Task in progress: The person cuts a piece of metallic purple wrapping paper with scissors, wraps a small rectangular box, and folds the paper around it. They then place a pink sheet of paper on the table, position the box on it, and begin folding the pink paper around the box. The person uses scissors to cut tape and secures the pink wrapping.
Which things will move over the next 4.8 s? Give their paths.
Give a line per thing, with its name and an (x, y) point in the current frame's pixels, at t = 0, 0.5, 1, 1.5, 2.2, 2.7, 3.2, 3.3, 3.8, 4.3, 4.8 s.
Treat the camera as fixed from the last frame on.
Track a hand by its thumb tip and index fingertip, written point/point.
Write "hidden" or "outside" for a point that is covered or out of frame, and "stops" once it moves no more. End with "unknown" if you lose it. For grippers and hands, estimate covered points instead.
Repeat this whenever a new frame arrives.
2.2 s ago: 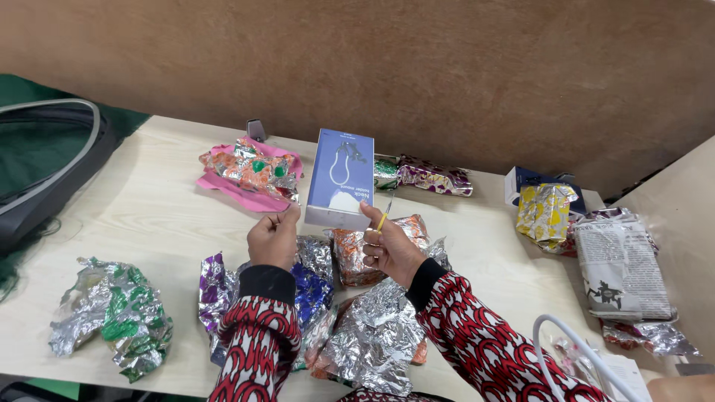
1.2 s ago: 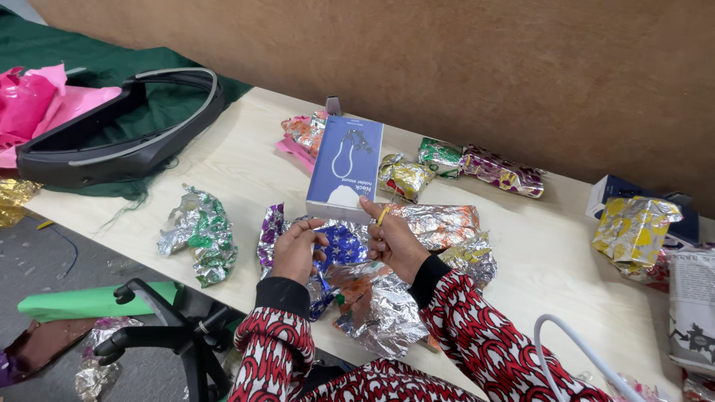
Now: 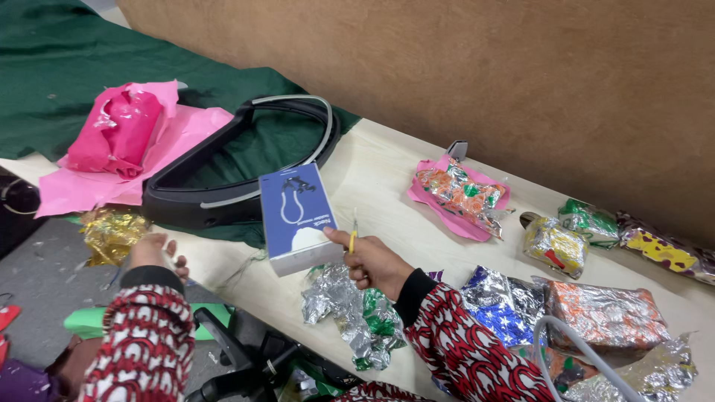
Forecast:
blue neck holder mount box: (299, 218) (271, 202) (323, 168) (399, 178) (600, 218) outside outside outside outside (650, 258) (510, 280)
small yellow-handled scissors: (353, 237) (349, 236) (371, 222) (435, 248) (628, 311) outside outside outside outside (681, 337) (532, 315)
pink paper sheet: (151, 156) (138, 162) (111, 85) (180, 99) (463, 197) (647, 163) outside outside outside (454, 350) (342, 354)
clear tape roll: hidden (112, 244) (48, 109) hidden hidden outside outside outside outside outside outside
torn green paper sheet: hidden hidden (127, 164) (117, 204) (317, 286) (429, 296) (588, 188) (602, 208) outside outside outside
left hand: (161, 236)/(163, 239) (94, 217)/(104, 226) (79, 98)/(88, 106) (264, 106)/(249, 121) (692, 174)/(655, 192) outside outside outside (523, 347)/(499, 327) (303, 397)/(306, 376) outside/(244, 399)
right hand: (329, 230)/(347, 252) (321, 228)/(350, 250) (349, 208)/(361, 232) (417, 223)/(419, 255) (612, 282)/(590, 300) outside outside outside outside (651, 320)/(630, 328) (524, 333)/(548, 324)

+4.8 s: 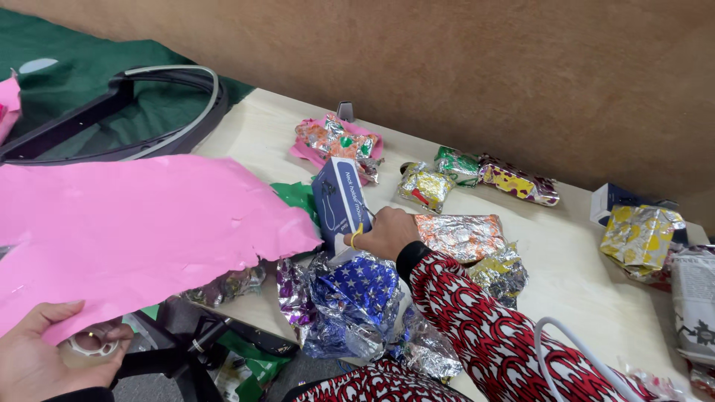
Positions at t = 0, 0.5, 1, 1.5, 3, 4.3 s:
blue neck holder mount box: (341, 201) (326, 206) (318, 154) (277, 199) (330, 127) hidden
small yellow-handled scissors: (360, 230) (335, 235) (333, 180) (284, 224) hidden hidden
pink paper sheet: (140, 229) (100, 261) (117, 278) (83, 309) (179, 227) (413, 202)
clear tape roll: (92, 341) (58, 379) outside outside hidden hidden
torn green paper sheet: (294, 199) (290, 266) stops
left hand: (73, 303)/(83, 302) (18, 332)/(35, 326) (3, 377)/(25, 370) outside (13, 353)/outside (367, 269)/(357, 263)
right hand: (348, 242)/(378, 239) (333, 244)/(365, 226) (323, 190)/(345, 187) (279, 235)/(311, 215) (337, 190)/(350, 193) (449, 200)/(441, 207)

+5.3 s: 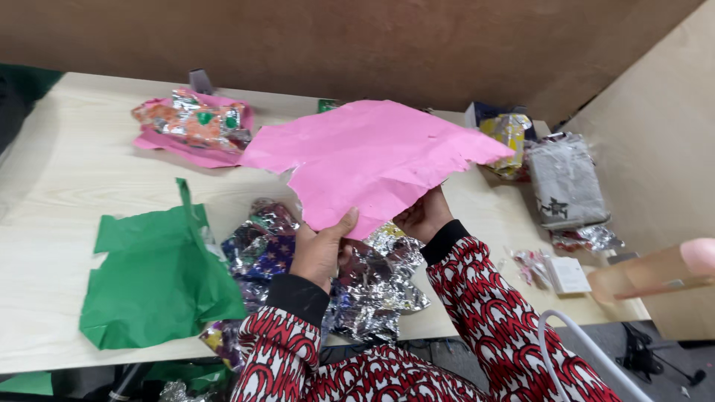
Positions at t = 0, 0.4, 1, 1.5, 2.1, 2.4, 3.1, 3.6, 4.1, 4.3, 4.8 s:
blue neck holder mount box: hidden hidden hidden hidden hidden hidden (592, 169) (620, 112) (446, 221) (437, 224) (439, 224)
small yellow-handled scissors: hidden hidden hidden (508, 226) (529, 226) (557, 225) (664, 168) (682, 168) (500, 228) (493, 228) (489, 223)
pink paper sheet: (369, 156) (427, 171) (428, 209) (419, 202) (430, 206) (438, 225) (437, 216) (436, 227) (448, 227) (453, 227) (444, 237)
clear tape roll: hidden hidden hidden hidden (351, 268) hidden hidden hidden (373, 287) (407, 271) hidden
left hand: (357, 210)/(351, 218) (474, 245)/(468, 257) (451, 317)/(435, 325) (346, 247)/(335, 248) (357, 228)/(354, 232) (367, 270)/(358, 275) (377, 277)/(347, 282) (367, 281)/(349, 286) (376, 253)/(371, 258) (409, 239)/(409, 241) (436, 298)/(449, 270)
right hand: (426, 163)/(416, 187) (490, 175)/(471, 179) (508, 206)/(503, 229) (503, 226)/(509, 234) (514, 219)/(518, 237) (541, 223)/(544, 235) (637, 152)/(628, 163) (690, 138)/(643, 156) (487, 218)/(493, 245) (477, 221)/(488, 243) (474, 224)/(485, 222)

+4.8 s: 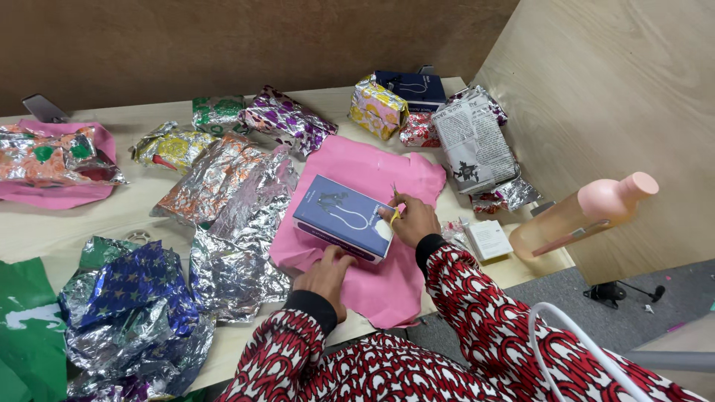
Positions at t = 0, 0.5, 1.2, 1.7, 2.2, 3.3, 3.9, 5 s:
blue neck holder mount box: (344, 218) (344, 210) (360, 218) (357, 214) (360, 207) (346, 211) (341, 211) (338, 201)
small yellow-handled scissors: (395, 208) (365, 227) (379, 225) (388, 210) (388, 204) (359, 195) (356, 194) (368, 197)
pink paper sheet: (360, 229) (357, 224) (355, 224) (354, 221) (353, 222) (356, 222) (353, 223) (339, 227)
left hand: (343, 299)/(352, 267) (339, 303)/(340, 276) (352, 218)/(344, 219) (344, 212)/(336, 211) (340, 213)/(335, 217) (333, 183)/(326, 161) (337, 179)/(328, 166) (296, 205)/(292, 199)
right hand: (378, 212)/(394, 206) (350, 242)/(378, 192) (378, 240)/(371, 203) (375, 224)/(381, 214) (378, 225)/(386, 200) (356, 218)/(358, 204) (351, 218)/(354, 202) (351, 201)/(373, 190)

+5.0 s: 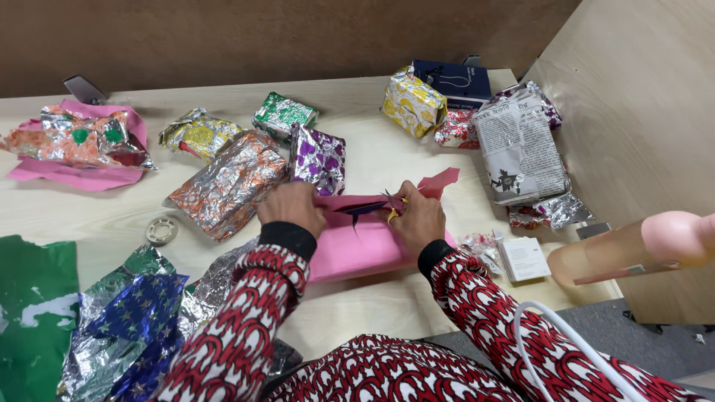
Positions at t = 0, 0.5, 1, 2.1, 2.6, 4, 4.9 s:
blue neck holder mount box: (360, 210) (361, 213) (364, 216) hidden (375, 220) (378, 222) hidden
small yellow-handled scissors: (393, 208) (395, 206) (396, 210) (402, 220) (415, 220) stops
pink paper sheet: (360, 232) (355, 238) (354, 243) (380, 244) (368, 247) (367, 250) (369, 242)
left hand: (315, 210)/(312, 203) (300, 221)/(300, 213) (297, 221)/(296, 215) (354, 230)/(353, 230) (323, 217)/(316, 210) (313, 229)/(313, 216) (391, 279)/(379, 229)
right hand: (374, 211)/(399, 201) (376, 215)/(404, 200) (377, 214)/(406, 212) (389, 221)/(407, 213) (398, 222)/(417, 206) (405, 216)/(425, 215) (415, 223)/(420, 206)

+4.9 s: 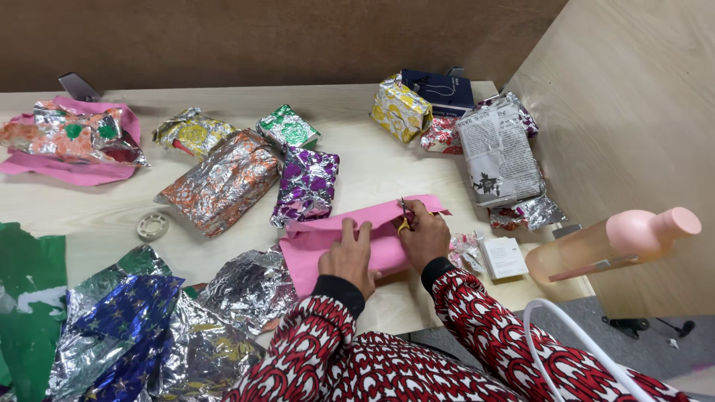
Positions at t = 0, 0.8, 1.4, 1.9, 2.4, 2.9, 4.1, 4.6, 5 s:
small yellow-handled scissors: (404, 219) (412, 175) (421, 196) (428, 195) (411, 194) (408, 198) (416, 204) (408, 215) (422, 218)
pink paper sheet: (355, 240) (362, 237) (367, 230) (363, 210) (373, 204) (379, 206) (385, 211) stops
left hand: (376, 276)/(365, 227) (369, 269)/(359, 231) (379, 276)/(360, 227) (382, 237)/(360, 216) (383, 216)/(374, 218) (375, 204)/(366, 215) (370, 221)/(375, 223) (389, 222)/(375, 234) (382, 230)/(348, 238)
right hand: (400, 223)/(405, 206) (398, 187)/(410, 173) (399, 207)/(417, 198) (406, 194)/(401, 182) (392, 191)/(388, 192) (386, 202)/(383, 192) (389, 210)/(398, 203) (391, 219)/(404, 210) (397, 219)/(417, 220)

